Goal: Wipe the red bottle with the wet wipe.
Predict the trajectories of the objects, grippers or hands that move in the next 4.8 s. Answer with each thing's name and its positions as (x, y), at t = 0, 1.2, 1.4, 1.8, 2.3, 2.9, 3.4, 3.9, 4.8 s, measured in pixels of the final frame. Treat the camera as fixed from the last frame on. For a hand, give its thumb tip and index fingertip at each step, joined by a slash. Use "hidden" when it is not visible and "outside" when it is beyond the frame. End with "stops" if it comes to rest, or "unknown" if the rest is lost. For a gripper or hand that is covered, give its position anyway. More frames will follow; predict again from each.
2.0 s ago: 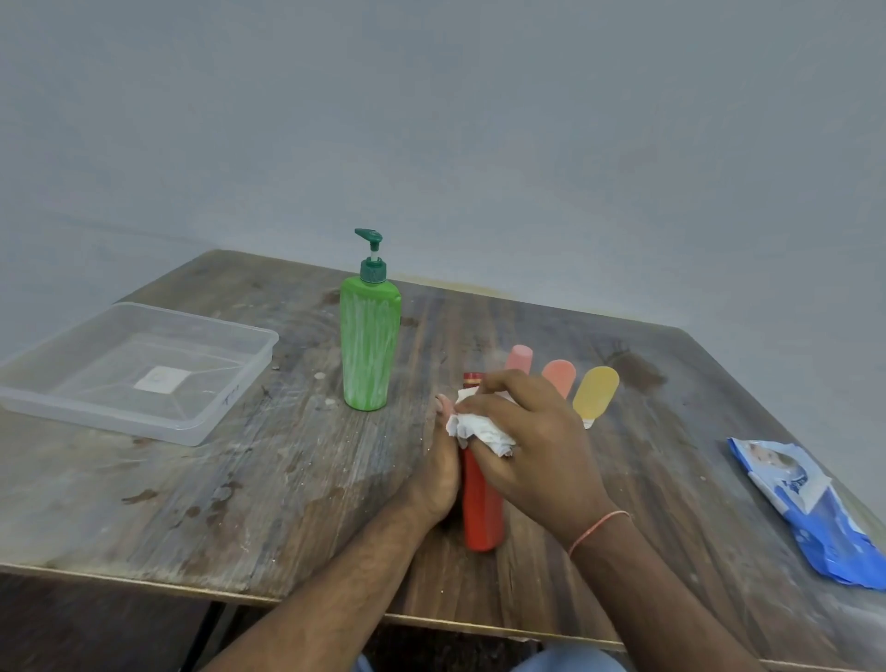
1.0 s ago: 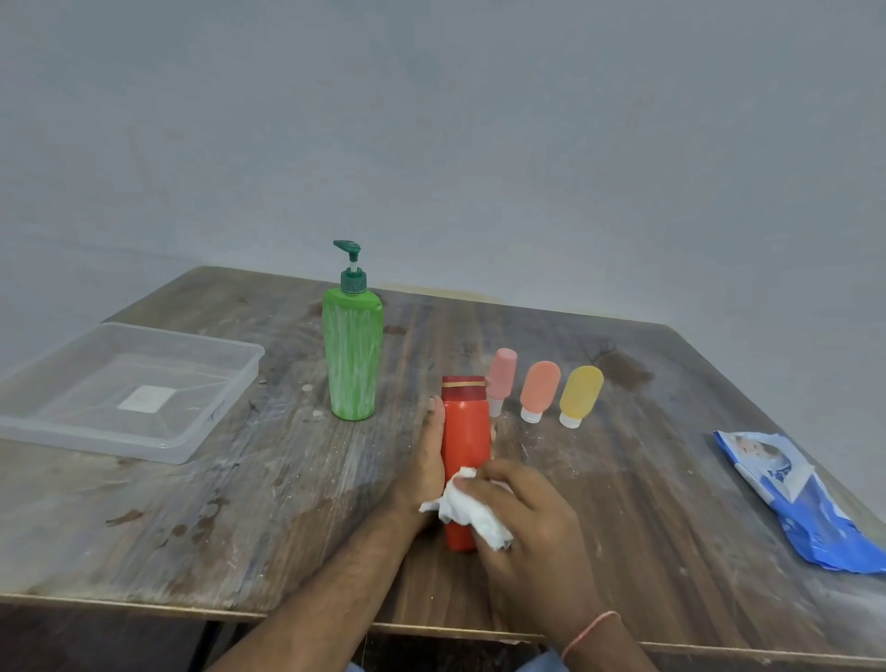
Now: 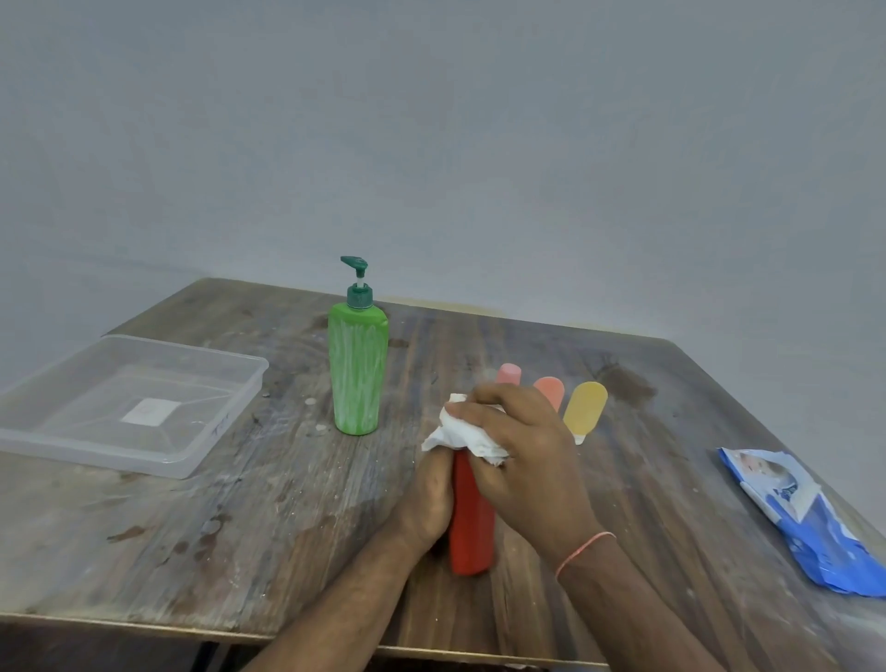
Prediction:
red bottle: (471, 496) (498, 518) (506, 505) (510, 497) (502, 540) (495, 520) (495, 484) (487, 561) (488, 509)
crumpled white wet wipe: (465, 434) (483, 435) (501, 412) (540, 395) (508, 487) (517, 486) (475, 571) (469, 511) (523, 476)
left hand: (465, 428)/(489, 443) (490, 447)/(538, 407) (504, 439)/(536, 415) (516, 465)/(543, 456) (518, 484)/(531, 483) (509, 475)/(540, 450) (499, 436)/(529, 411) (522, 422)/(539, 401) (499, 426)/(517, 409)
right hand: (478, 423)/(456, 400) (490, 435)/(502, 456) (503, 422)/(509, 440) (537, 402)/(551, 430) (511, 490)/(513, 490) (523, 498)/(500, 459) (484, 585)/(471, 528) (495, 480)/(490, 467) (533, 482)/(535, 453)

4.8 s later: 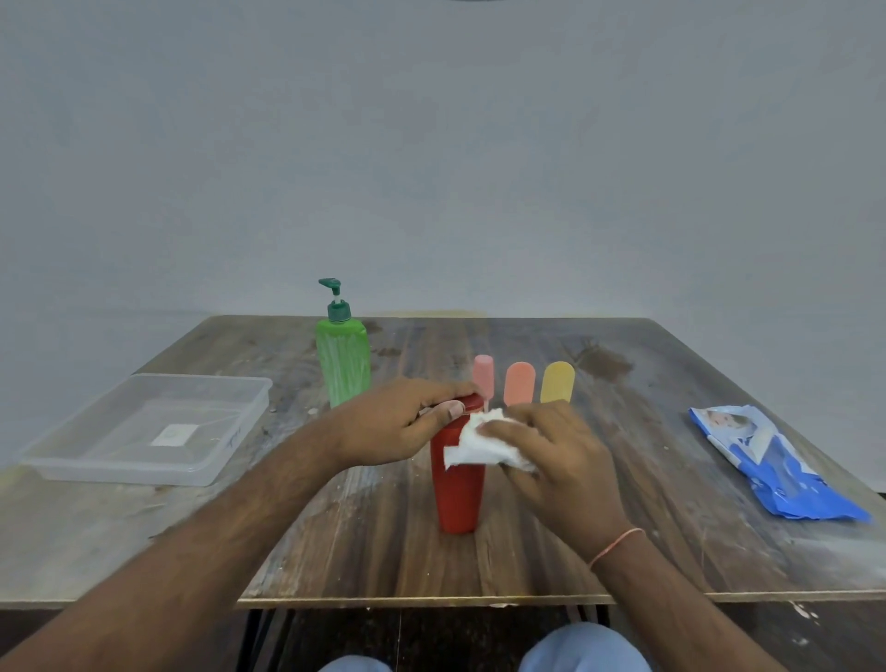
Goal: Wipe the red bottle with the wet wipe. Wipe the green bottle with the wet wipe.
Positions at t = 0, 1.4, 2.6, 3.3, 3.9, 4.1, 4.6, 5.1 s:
red bottle: (458, 474) (449, 384) (445, 366) stops
green pump bottle: (343, 364) (343, 364) (343, 364) (347, 366) (380, 416) (416, 432) (428, 430) (427, 429)
crumpled white wet wipe: (486, 443) (509, 504) (512, 498) (510, 498) (512, 498) (513, 494) (490, 472) (478, 496)
left hand: (457, 402)/(477, 388) (440, 349)/(446, 326) (443, 344)/(433, 298) (360, 385)/(328, 347) (405, 420)/(407, 408) (444, 432)/(451, 426) (394, 391)/(454, 389) (392, 392)/(455, 391)
right hand: (496, 447)/(493, 422) (501, 505)/(497, 493) (513, 498)/(501, 480) (509, 513)/(498, 490) (520, 471)/(506, 479) (511, 504)/(503, 488) (485, 485)/(490, 488) (481, 500)/(478, 492)

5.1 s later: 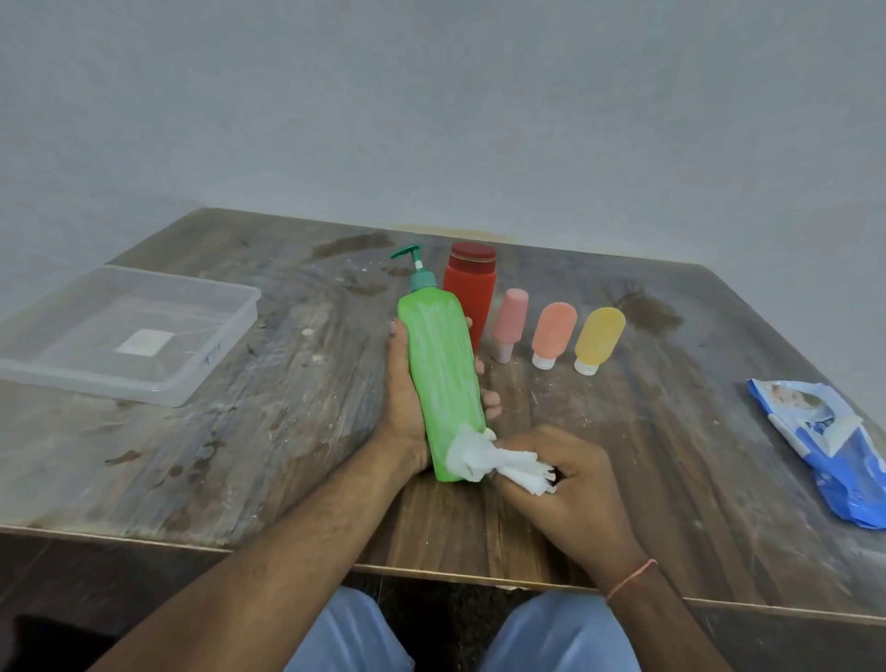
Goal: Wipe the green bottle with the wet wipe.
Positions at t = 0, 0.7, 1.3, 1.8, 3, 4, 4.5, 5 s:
crumpled white wet wipe: (496, 461) (528, 444) (527, 449) (503, 459) (469, 487) (482, 469) (462, 485) (487, 463)
left hand: (402, 323)/(480, 330) (398, 323)/(476, 328) (396, 324)/(475, 327) (401, 322)/(475, 326) (427, 329)/(484, 343) (417, 333)/(489, 355) (425, 331)/(485, 348) (414, 336)/(484, 344)
right hand: (498, 465)/(498, 458) (510, 448)/(513, 457) (510, 458)/(518, 436) (501, 463)/(496, 454) (469, 480)/(466, 454) (480, 458)/(472, 441) (463, 472)/(455, 449) (485, 461)/(476, 441)

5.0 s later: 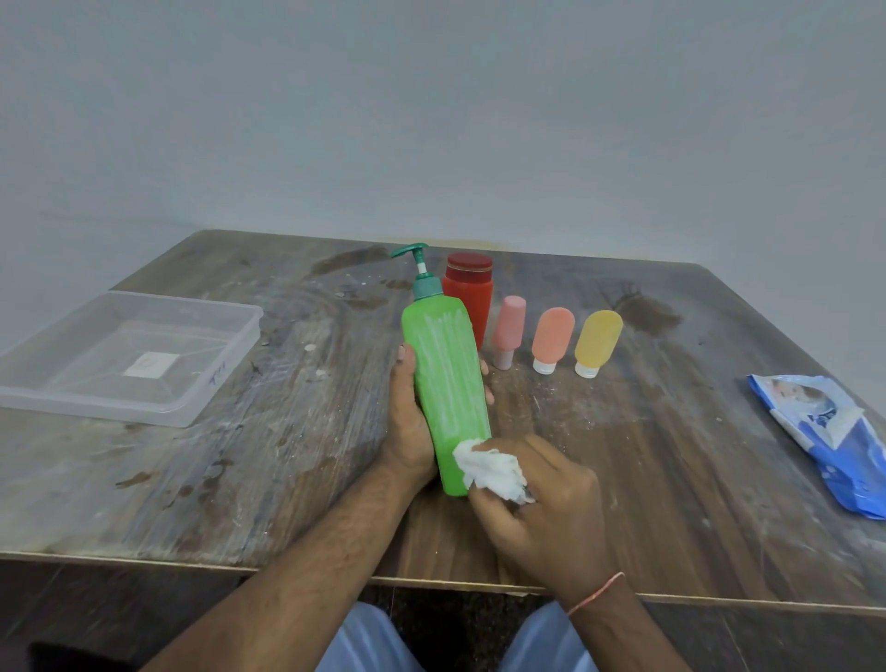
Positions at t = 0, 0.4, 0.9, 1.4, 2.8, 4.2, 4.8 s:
crumpled white wet wipe: (491, 470) (485, 480) (507, 455) (519, 436) (491, 457) (450, 455) (457, 454)
left hand: (414, 347)/(483, 352) (409, 346)/(481, 349) (406, 345)/(481, 349) (407, 346)/(481, 349) (431, 344)/(494, 359) (448, 352)/(492, 363) (445, 353)/(494, 366)
right hand: (489, 467)/(479, 448) (484, 473)/(470, 459) (502, 454)/(485, 450) (511, 438)/(503, 429) (491, 443)/(487, 431) (455, 437)/(446, 432) (452, 430)/(453, 430)

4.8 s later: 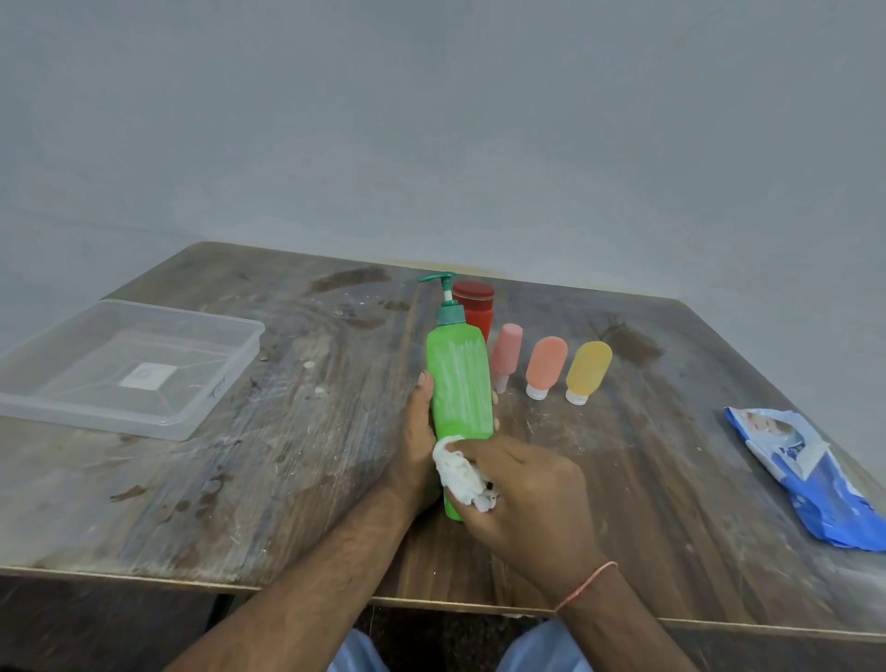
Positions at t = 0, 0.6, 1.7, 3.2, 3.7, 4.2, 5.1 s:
green pump bottle: (461, 406) (459, 408) (459, 409) (465, 399) (464, 380) (463, 384) (458, 415)
crumpled white wet wipe: (462, 475) (480, 463) (516, 423) (449, 445) (465, 418) (460, 422) (488, 419)
left hand: (453, 377)/(495, 391) (445, 371)/(491, 390) (426, 377)/(483, 381) (435, 389)/(457, 389) (423, 379)/(496, 400) (455, 367)/(489, 400) (443, 370)/(485, 379)
right hand: (459, 451)/(459, 451) (482, 446)/(474, 451) (506, 430)/(506, 444) (440, 436)/(457, 443) (454, 406)/(479, 424) (451, 411)/(471, 431) (482, 416)/(510, 442)

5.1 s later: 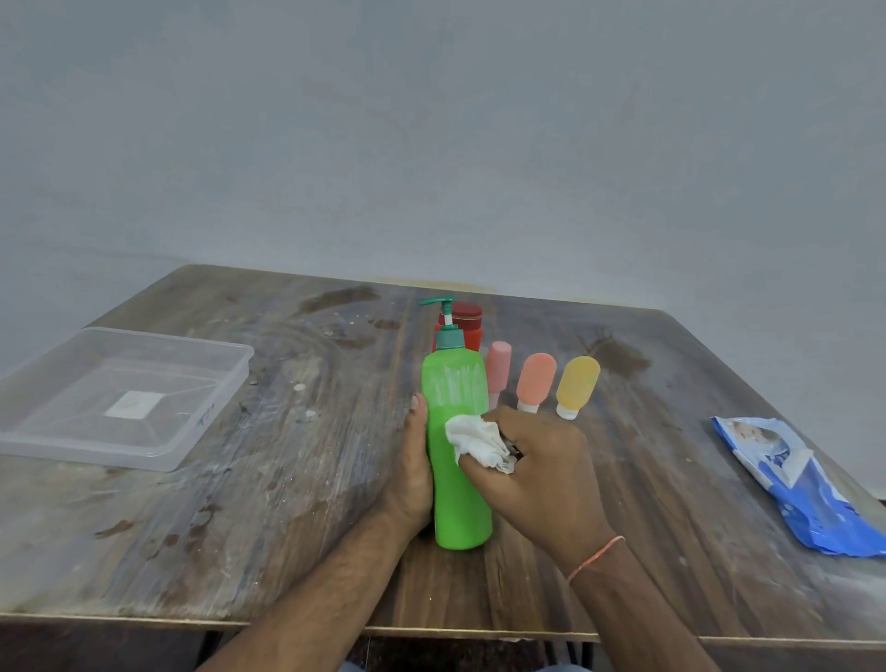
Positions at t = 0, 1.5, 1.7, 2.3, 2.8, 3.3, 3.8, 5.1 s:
green pump bottle: (450, 436) (458, 437) (460, 438) (461, 439) (461, 438) (459, 440) (462, 441) (464, 447)
crumpled white wet wipe: (479, 441) (517, 405) (522, 395) (520, 382) (510, 394) (491, 406) (498, 387) (462, 397)
left hand: (433, 392)/(475, 399) (422, 398)/(489, 410) (426, 396)/(490, 412) (437, 394)/(494, 410) (440, 394)/(494, 405) (433, 390)/(489, 395) (428, 394)/(487, 395) (428, 407)/(488, 406)
right hand: (473, 437)/(502, 463) (507, 415)/(501, 412) (513, 403)/(511, 402) (509, 389)/(504, 380) (502, 396)/(494, 385) (486, 401)/(489, 400) (491, 385)/(493, 384) (455, 396)/(445, 370)

